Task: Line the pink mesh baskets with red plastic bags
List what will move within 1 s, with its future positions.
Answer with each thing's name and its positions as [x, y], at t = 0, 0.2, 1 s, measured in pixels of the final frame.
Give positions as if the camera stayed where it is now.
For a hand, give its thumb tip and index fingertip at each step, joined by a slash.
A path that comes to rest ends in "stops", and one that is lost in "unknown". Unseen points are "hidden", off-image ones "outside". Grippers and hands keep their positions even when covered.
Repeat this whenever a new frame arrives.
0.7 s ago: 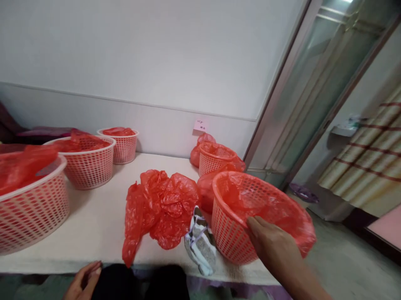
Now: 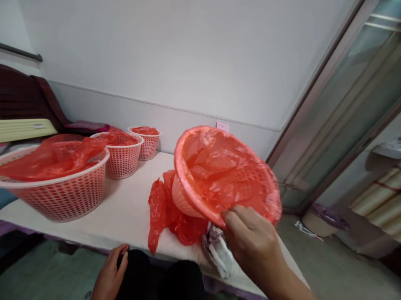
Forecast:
pink mesh basket lined with red bag: [222, 179] [198, 205] [176, 199]
left hand: [127, 254]/[127, 246] [122, 257]/[122, 249] [146, 205]/[149, 204]
right hand: [229, 218]/[224, 227] [208, 235]/[205, 249] [180, 222]/[180, 222]

